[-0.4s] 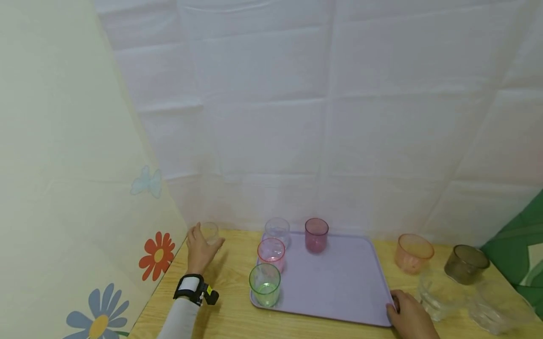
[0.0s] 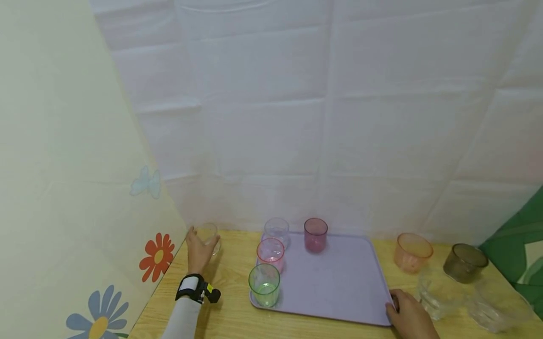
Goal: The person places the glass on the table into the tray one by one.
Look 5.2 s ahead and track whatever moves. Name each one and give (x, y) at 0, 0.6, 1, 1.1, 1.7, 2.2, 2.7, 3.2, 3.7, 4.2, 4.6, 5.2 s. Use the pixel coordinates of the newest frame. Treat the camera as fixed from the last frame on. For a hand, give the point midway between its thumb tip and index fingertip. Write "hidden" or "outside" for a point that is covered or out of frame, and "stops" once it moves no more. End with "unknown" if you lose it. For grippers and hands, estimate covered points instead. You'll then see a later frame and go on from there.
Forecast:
clear glass: (208, 239) (208, 239) (208, 240) (208, 240) (210, 239) (215, 236) (221, 234) (226, 232) (233, 232) (240, 231) (250, 232) (265, 235)
left hand: (216, 231) (216, 234) (216, 234) (216, 234) (218, 232) (222, 229) (230, 226) (235, 225) (243, 225) (252, 224) (261, 224) (277, 227)

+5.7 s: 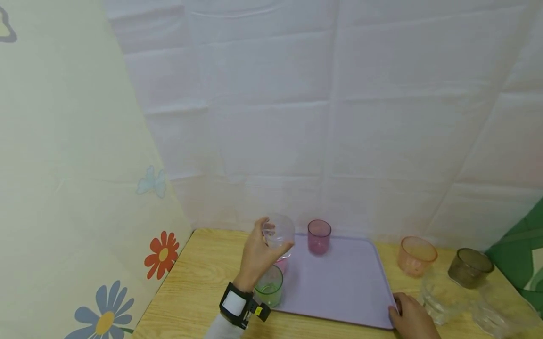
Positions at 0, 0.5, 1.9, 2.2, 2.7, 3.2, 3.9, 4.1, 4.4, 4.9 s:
clear glass: (279, 235) (291, 241) (316, 255) (319, 258) stops
left hand: (292, 231) (304, 235) (331, 249) (332, 253) (335, 257) (334, 258) (335, 258) (334, 256) (333, 252) (329, 239)

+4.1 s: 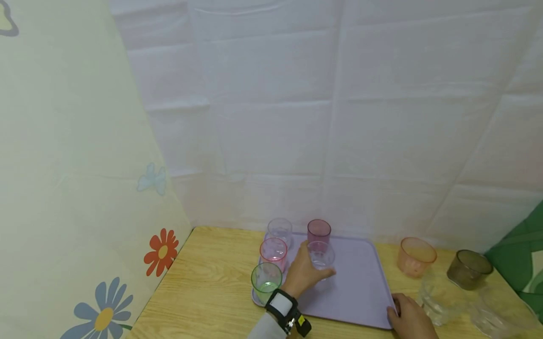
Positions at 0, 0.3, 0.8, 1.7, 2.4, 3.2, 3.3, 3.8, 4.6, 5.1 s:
left hand: (334, 256) (333, 252) (328, 239) (276, 230) (257, 251) (266, 273) stops
right hand: (404, 307) (403, 306) (403, 306) (403, 305) (403, 306) (404, 306) (404, 306) (403, 305) (411, 289) (434, 283)

